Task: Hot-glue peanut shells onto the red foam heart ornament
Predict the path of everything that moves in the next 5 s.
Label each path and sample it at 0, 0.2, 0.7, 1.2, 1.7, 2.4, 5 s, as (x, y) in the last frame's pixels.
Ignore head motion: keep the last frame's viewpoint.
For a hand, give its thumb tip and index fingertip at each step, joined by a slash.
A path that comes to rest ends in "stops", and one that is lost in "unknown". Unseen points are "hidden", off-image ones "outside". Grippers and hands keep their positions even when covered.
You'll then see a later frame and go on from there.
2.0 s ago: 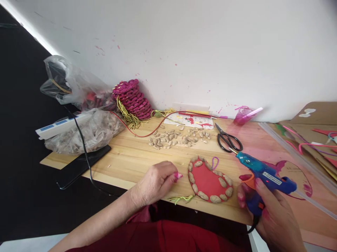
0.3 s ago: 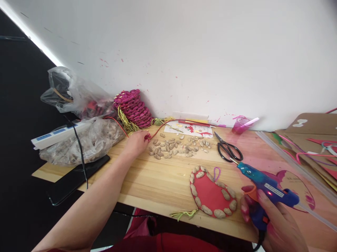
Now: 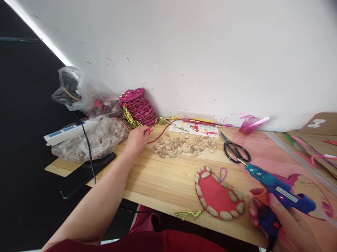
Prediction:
left hand: (150, 130)/(151, 133) (147, 127)/(147, 132) (144, 126)/(145, 131) (144, 135)/(145, 137) (149, 135)/(149, 135) (164, 134)/(165, 137) (144, 138)/(145, 140)

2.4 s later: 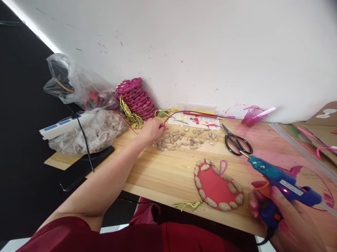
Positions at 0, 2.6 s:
left hand: (163, 127)/(164, 130) (143, 131)/(144, 133)

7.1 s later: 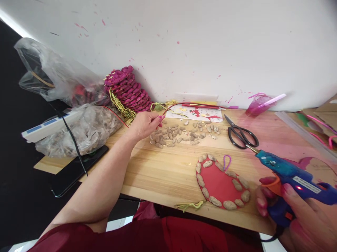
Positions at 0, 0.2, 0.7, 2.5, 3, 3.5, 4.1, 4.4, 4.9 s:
blue hot glue gun: (293, 179) (292, 177) (292, 179) (297, 180) (288, 181) (282, 179) stops

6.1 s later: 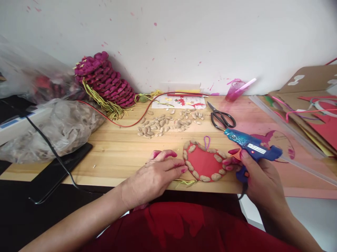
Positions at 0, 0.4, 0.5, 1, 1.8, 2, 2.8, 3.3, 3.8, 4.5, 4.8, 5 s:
blue hot glue gun: (251, 146) (254, 146) (254, 146) (257, 148) stops
peanut shell: hidden hidden hidden hidden hidden hidden hidden hidden hidden (163, 126) (170, 137) (170, 139)
left hand: (174, 176)/(189, 170) (168, 166)/(183, 159) (165, 159)/(179, 153) (146, 133)/(144, 137) (145, 128)/(145, 135) (145, 130)/(142, 135) (141, 129)/(142, 133) (145, 127)/(142, 135) (155, 120)/(157, 123) (165, 127)/(166, 128) (165, 133)/(166, 134) (166, 135)/(166, 137)
right hand: (239, 150)/(233, 154) (241, 149)/(234, 153) (242, 150)/(234, 152) (242, 153)/(235, 153) (242, 152)/(235, 152) (243, 151)/(235, 153) (246, 151)/(236, 154) (244, 152)/(236, 152) stops

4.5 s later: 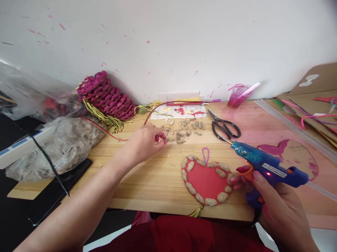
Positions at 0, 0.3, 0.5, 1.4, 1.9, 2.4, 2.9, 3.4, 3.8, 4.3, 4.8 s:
peanut shell: (161, 140) (168, 151) (168, 153) (206, 171) (216, 178) (215, 176) (213, 174) (213, 174) (213, 174) (213, 174) (206, 175)
left hand: (162, 141)/(163, 141) (162, 147)/(163, 148) (163, 149)/(163, 151) (202, 170)/(198, 171) (213, 177)/(206, 176) (214, 174)/(206, 175) (204, 163)/(204, 163) (177, 131)/(180, 130) (175, 131)/(176, 133) (211, 173)/(212, 176) (207, 180)/(203, 181)

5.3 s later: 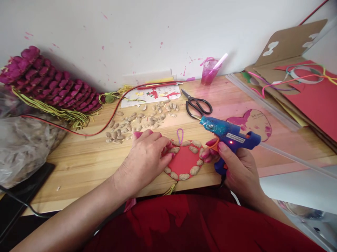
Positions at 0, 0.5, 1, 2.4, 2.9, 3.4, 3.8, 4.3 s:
left hand: (171, 152)/(168, 152) (169, 151)/(169, 152) (169, 151)/(169, 153) (132, 111)/(130, 118) (121, 112)/(123, 116) (112, 111)/(113, 118) (108, 108)/(113, 112) (145, 115)/(148, 118)

